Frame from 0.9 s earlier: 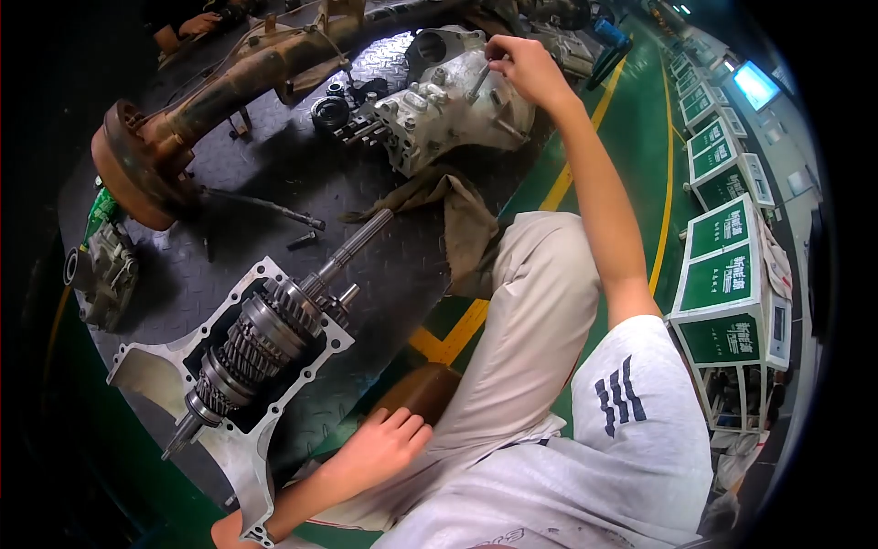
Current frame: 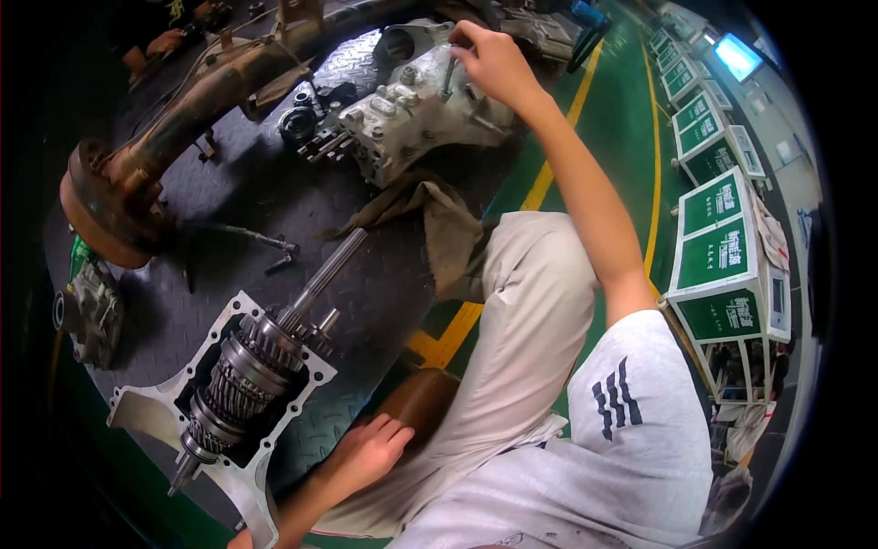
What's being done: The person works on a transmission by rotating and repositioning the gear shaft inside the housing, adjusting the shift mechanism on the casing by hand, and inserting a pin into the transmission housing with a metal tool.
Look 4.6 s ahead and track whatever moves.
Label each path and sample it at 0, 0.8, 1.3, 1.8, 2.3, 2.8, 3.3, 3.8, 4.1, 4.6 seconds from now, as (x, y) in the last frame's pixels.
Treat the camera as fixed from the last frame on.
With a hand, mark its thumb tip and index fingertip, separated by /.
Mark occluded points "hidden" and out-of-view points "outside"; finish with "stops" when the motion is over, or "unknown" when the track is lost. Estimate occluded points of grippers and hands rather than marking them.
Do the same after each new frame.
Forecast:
long steel bolt: (449, 70) (409, 69) (417, 64) (418, 53) (430, 17) (138, 446) (147, 452) (143, 453) (154, 435) (141, 441)
left hand: (397, 444)/(406, 435) (398, 445)/(406, 437) (394, 444)/(401, 439) (392, 446)/(395, 442) (394, 443)/(392, 440) (388, 447)/(388, 444) (370, 409)/(369, 405) (377, 427)/(375, 423) (379, 443)/(378, 439) (387, 446)/(386, 442)
right hand: (452, 52)/(454, 43) (419, 58)/(409, 55) (419, 63)/(407, 60) (423, 54)/(412, 44) (436, 2)/outside (122, 408)/(100, 418) (145, 429)/(124, 443) (139, 430)/(120, 438) (144, 409)/(122, 395) (151, 439)/(124, 416)

